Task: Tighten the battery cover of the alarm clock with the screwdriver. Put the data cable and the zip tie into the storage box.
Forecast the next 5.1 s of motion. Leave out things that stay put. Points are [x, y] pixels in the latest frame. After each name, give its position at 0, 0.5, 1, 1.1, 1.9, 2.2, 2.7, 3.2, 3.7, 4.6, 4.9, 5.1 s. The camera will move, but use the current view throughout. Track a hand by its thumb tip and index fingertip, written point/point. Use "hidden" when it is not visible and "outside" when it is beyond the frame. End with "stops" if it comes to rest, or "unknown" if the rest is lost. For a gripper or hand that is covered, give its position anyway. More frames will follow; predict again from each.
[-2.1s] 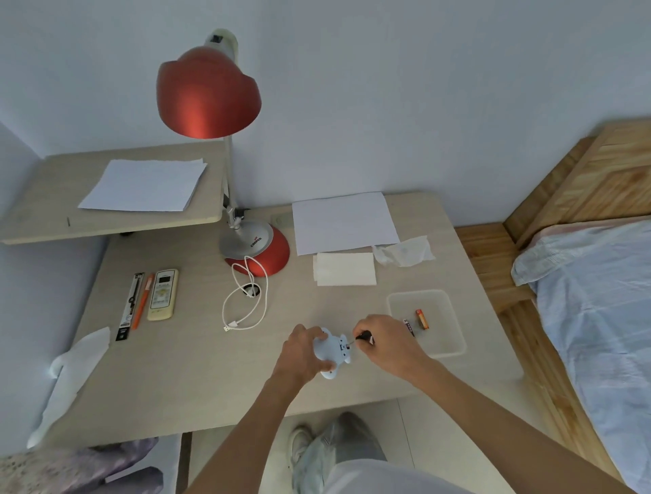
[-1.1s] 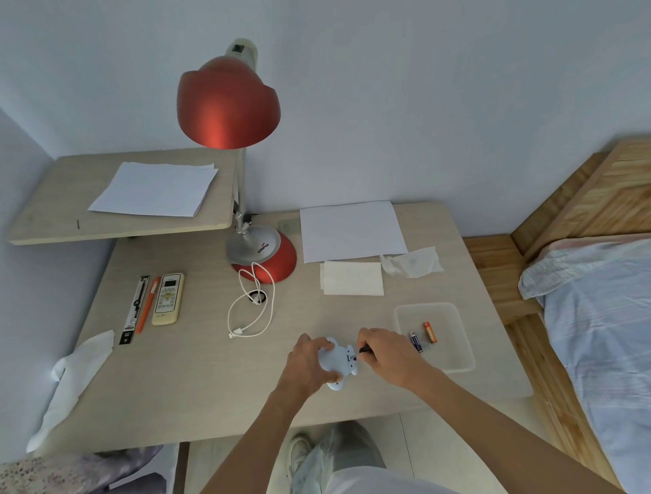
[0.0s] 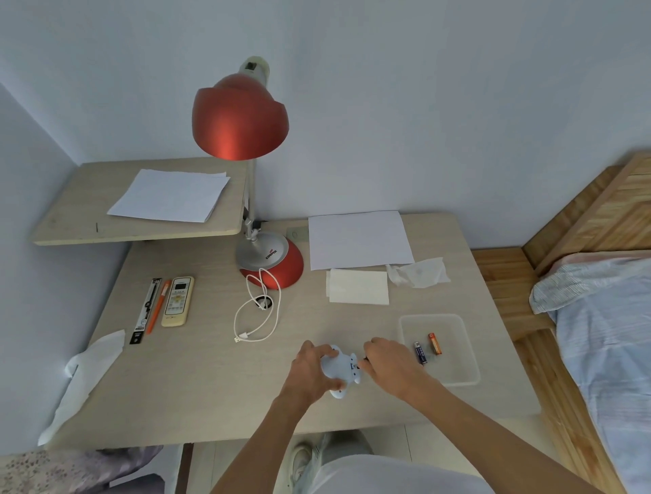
light blue animal-shaped alarm clock: [341, 369] [339, 369] [340, 369] [340, 369] [340, 370] [340, 370] [338, 369] [334, 370] [329, 373] [327, 380] stops
small black screwdriver: [364, 361] [366, 362] [365, 360] [366, 360] [362, 361] [364, 363] [407, 339] [505, 369] [488, 362] [489, 368] stops
left hand: [345, 384]/[334, 351] [346, 385]/[334, 351] [346, 386]/[334, 352] [346, 385]/[334, 352] [346, 385]/[336, 350] [345, 385]/[334, 350] [342, 386]/[333, 353] [340, 388]/[331, 355] [337, 390]/[324, 359] [268, 337]/[260, 323] [231, 317]/[221, 307] [226, 317]/[217, 307]
right hand: [363, 354]/[372, 358] [357, 362]/[370, 359] [359, 361]/[364, 356] [355, 360]/[369, 357] [358, 353]/[370, 359] [362, 362]/[362, 361] [397, 345]/[399, 338] [495, 365]/[496, 367] [479, 360]/[483, 360] [420, 321]/[427, 315] [297, 309]/[311, 295] [273, 307]/[289, 298]

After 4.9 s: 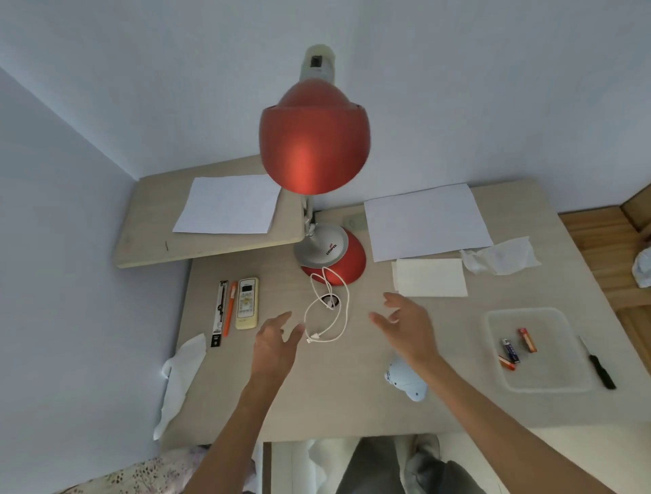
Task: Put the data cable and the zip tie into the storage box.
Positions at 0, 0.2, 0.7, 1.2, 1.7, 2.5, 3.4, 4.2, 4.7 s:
white data cable: [328, 306] [328, 306] [324, 307] [327, 317] [352, 311] [420, 346] [570, 351] [518, 348] [524, 348]
black ring-shaped tie: [331, 301] [331, 301] [331, 301] [331, 301] [331, 301] [334, 310] [501, 332] [508, 343] [502, 339]
left hand: [302, 323]/[291, 311] [297, 322]/[286, 311] [296, 322]/[287, 302] [296, 314]/[290, 296] [303, 307]/[301, 288] [324, 310]/[330, 308] [483, 320]/[497, 323] [498, 334]/[506, 337] [504, 335]/[499, 326]
right hand: [370, 313]/[382, 295] [341, 307]/[355, 295] [327, 301]/[343, 306] [339, 306]/[344, 299] [365, 316]/[365, 310] [430, 350]/[425, 342] [586, 364]/[592, 362] [546, 351]/[559, 355] [581, 363]/[576, 345]

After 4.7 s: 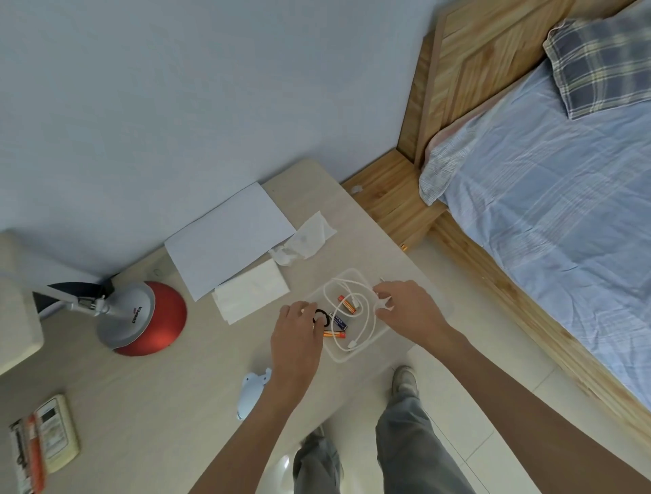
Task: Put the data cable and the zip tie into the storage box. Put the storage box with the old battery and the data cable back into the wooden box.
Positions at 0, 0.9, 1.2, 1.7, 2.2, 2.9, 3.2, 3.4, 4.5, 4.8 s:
small black screwdriver: [402, 298] [402, 298] [393, 290] [407, 310] [488, 240] outside hidden hidden hidden hidden
white data cable: [351, 312] [351, 312] [351, 312] [348, 293] [409, 244] outside outside outside hidden hidden
black ring-shaped tie: [321, 319] [321, 318] [321, 318] [321, 312] [364, 256] outside outside hidden hidden hidden
clear plastic storage box: [347, 317] [347, 317] [347, 313] [345, 305] [400, 262] outside outside hidden hidden hidden
left hand: [319, 316]/[316, 308] [327, 342]/[300, 317] [326, 343]/[301, 315] [331, 348]/[300, 306] [361, 299]/[342, 237] outside outside unknown
right hand: [379, 307]/[373, 292] [405, 302]/[401, 280] [403, 297]/[389, 276] [403, 311]/[396, 301] [481, 243]/[466, 224] outside unknown

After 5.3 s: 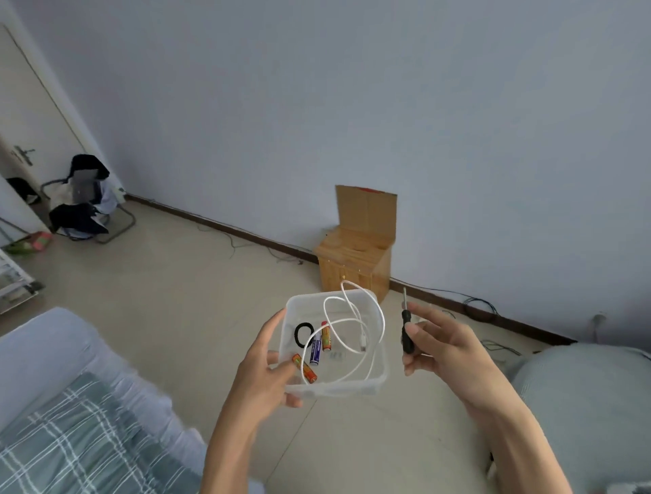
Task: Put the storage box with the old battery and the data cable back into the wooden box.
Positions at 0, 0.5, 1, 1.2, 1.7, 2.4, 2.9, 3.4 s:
small black screwdriver: [406, 326] [399, 257] [362, 185] [356, 177] [352, 162] [362, 226] [361, 247] [360, 253]
white data cable: [345, 331] [356, 261] [332, 187] [329, 179] [332, 161] [345, 212] [346, 237] [346, 241]
black ring-shaped tie: [304, 334] [328, 262] [312, 187] [312, 180] [317, 159] [337, 207] [338, 231] [339, 235]
clear plastic storage box: [334, 342] [349, 266] [327, 190] [325, 183] [327, 163] [343, 212] [344, 236] [344, 240]
left hand: [295, 365]/[290, 310] [321, 279]/[318, 244] [309, 196]/[306, 175] [310, 186]/[306, 170] [314, 168]/[312, 152] [332, 214]/[334, 202] [333, 239]/[337, 227] [332, 243]/[336, 232]
right hand: [410, 328]/[401, 310] [401, 258]/[396, 249] [363, 184]/[359, 181] [357, 176]/[355, 173] [352, 160]/[351, 158] [362, 226]/[365, 223] [360, 249]/[364, 246] [360, 256]/[364, 250]

